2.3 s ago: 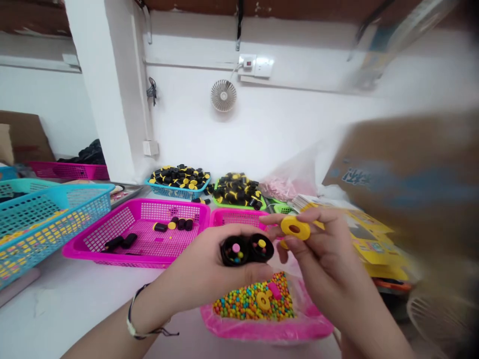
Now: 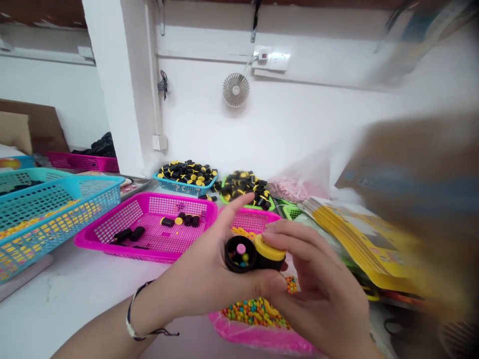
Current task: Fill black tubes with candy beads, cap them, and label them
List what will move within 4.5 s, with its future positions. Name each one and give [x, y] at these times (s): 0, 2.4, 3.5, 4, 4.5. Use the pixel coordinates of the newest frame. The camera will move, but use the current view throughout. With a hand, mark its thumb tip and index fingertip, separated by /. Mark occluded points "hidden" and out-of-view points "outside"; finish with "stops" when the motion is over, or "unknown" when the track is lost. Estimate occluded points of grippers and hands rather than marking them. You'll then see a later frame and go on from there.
black tube with yellow pin: [269, 256] [180, 224] stops
black tube with pink pin: [240, 253] [229, 234] [258, 263] [260, 261] [261, 266]
yellow flip cap: [270, 246] [182, 229] stops
yellow flip cap: [271, 309] [275, 296] [261, 245] [255, 242] [261, 245]
left hand: [283, 279]/[247, 196] [256, 246]/[252, 210] [256, 221]/[269, 232] [254, 220]/[264, 231] [249, 237]/[256, 216]
right hand: [264, 267]/[264, 240] [274, 310]/[268, 302] [250, 288]/[254, 235] [258, 269]/[252, 243] [265, 263]/[257, 234]

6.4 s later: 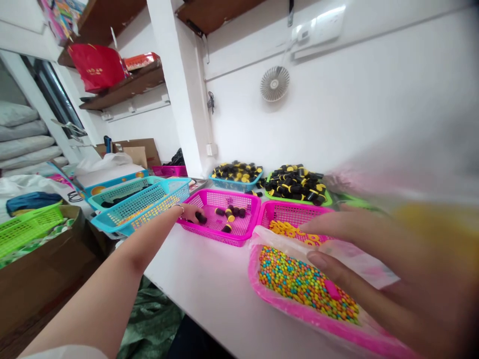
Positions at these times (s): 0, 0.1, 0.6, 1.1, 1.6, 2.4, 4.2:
black tube with yellow pin: hidden hidden [259, 207] [273, 207] [294, 221] hidden [256, 229]
pair of black tubes: [200, 216] [201, 208] [315, 198] [290, 179] [296, 186] [290, 210] [278, 239]
left hand: [208, 215]/[208, 214] [210, 206]/[212, 205] [274, 233]/[275, 203] [264, 179]/[284, 183] [299, 250]/[307, 220] [286, 215]/[301, 203] [304, 275]/[314, 179]
right hand: [318, 255]/[304, 236] [318, 255]/[304, 236] [298, 219]/[292, 187] [314, 224]/[293, 207] [309, 203]/[290, 191] [282, 238]/[283, 218] [304, 304]/[303, 260]

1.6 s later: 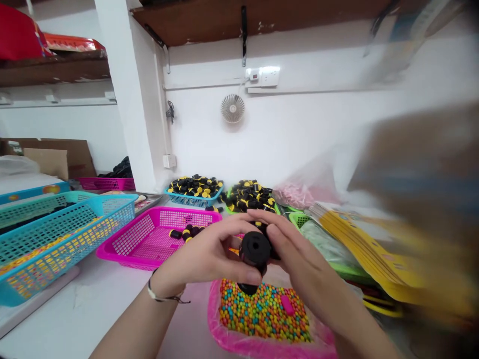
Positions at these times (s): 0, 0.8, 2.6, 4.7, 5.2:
black tube with yellow pin: hidden hidden [256, 290] [254, 286] [250, 271]
black tube with yellow pin: [255, 249] hidden [216, 272] [241, 292] [235, 272]
pair of black tubes: [263, 235] [268, 257] [300, 330] [239, 255] [234, 248]
left hand: [263, 287]/[267, 247] [247, 239]/[261, 225] [270, 327]/[275, 209] [249, 290]/[258, 272] [256, 288]/[249, 279]
right hand: [268, 228]/[250, 214] [245, 270]/[245, 246] outside/[268, 304] unknown

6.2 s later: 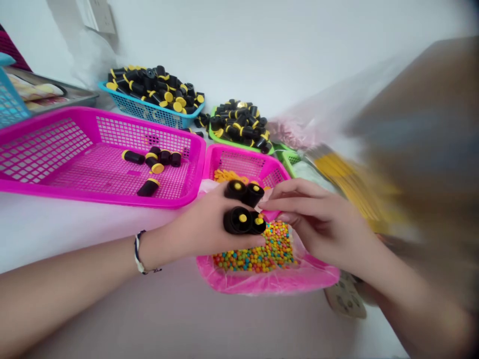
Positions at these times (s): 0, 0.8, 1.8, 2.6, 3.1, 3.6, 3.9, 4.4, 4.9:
black tube with yellow pin: [257, 223] [256, 221] [254, 216] [254, 215] [251, 216] [250, 213] [254, 200] [349, 165] [332, 192]
black tube with yellow pin: [238, 220] [237, 219] [237, 216] [238, 214] [233, 216] [232, 211] [233, 198] [286, 151] [278, 178]
pair of black tubes: [244, 191] [243, 190] [240, 189] [239, 187] [237, 188] [239, 186] [240, 170] hidden [305, 117]
small pink scoop: [270, 210] hidden [267, 213] [285, 201] [277, 233] stops
yellow flip cap: hidden hidden hidden hidden hidden hidden [256, 176] [315, 181] [432, 170]
left hand: [263, 244]/[260, 222] [262, 239]/[260, 223] [264, 233]/[259, 223] [266, 232]/[254, 221] [261, 233]/[254, 215] [261, 232]/[252, 215] [268, 224]/[255, 207] unknown
right hand: [290, 211]/[259, 209] [265, 249]/[260, 258] [274, 230]/[255, 209] [289, 220]/[262, 202] unknown

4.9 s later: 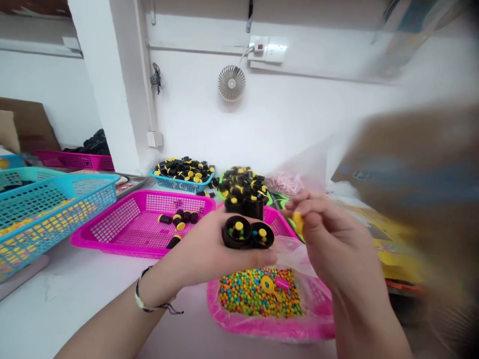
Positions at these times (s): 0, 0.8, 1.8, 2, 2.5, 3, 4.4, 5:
black tube with yellow pin: [261, 236] [263, 241] [270, 237] [263, 229] [267, 232] [270, 245] [268, 239] [234, 236]
black tube with yellow pin: [237, 231] [236, 235] [236, 236] [235, 230] [236, 232] [241, 240] [241, 242] [189, 202]
pair of black tubes: [244, 205] [245, 207] [247, 207] [244, 205] [248, 206] [250, 211] [245, 203] [198, 177]
yellow flip cap: [299, 223] [266, 233] [270, 216] [261, 214] [274, 221] [274, 236] [268, 228] [231, 225]
left hand: [278, 259]/[265, 254] [279, 270]/[264, 263] [285, 257]/[270, 256] [284, 247]/[279, 235] [286, 249]/[268, 249] [289, 267]/[282, 260] [283, 254]/[271, 259] [233, 206]/[230, 193]
right hand: [301, 210]/[292, 218] [261, 263]/[261, 231] [273, 245]/[291, 224] [268, 246]/[308, 231] [270, 250]/[288, 222] [272, 259]/[266, 227] [273, 246]/[267, 214] [238, 246]/[228, 216]

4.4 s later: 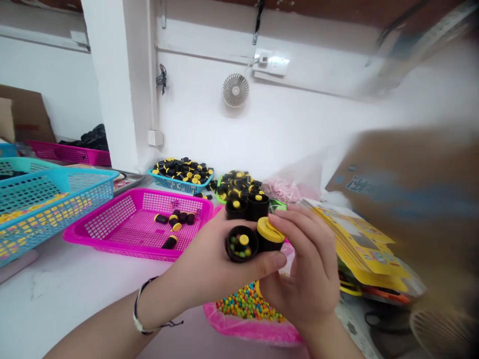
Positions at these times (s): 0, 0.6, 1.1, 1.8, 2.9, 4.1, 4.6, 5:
black tube with yellow pin: [269, 241] [234, 238] [185, 233] stops
black tube with yellow pin: [242, 243] [194, 202] [242, 240] [243, 240] [252, 254] [248, 246] [248, 257] [216, 243]
pair of black tubes: [247, 206] [203, 178] [243, 211] [242, 218] [259, 224] [254, 222] [200, 194] [143, 164]
yellow flip cap: [270, 230] [231, 227] [188, 236] stops
yellow flip cap: [261, 291] [261, 291] [264, 291] [259, 226] [250, 246] [247, 237] [247, 254] [209, 234]
left hand: [283, 256]/[271, 261] [236, 208]/[232, 195] [272, 261]/[269, 244] [275, 258]/[267, 251] [276, 275]/[272, 277] [272, 259]/[279, 259] unknown
right hand: [272, 249]/[270, 218] [236, 248]/[228, 218] [253, 287]/[259, 284] [287, 243]/[265, 222] [258, 267]/[250, 243] [265, 251]/[258, 225] [268, 265]/[250, 249] [219, 251]/[213, 228]

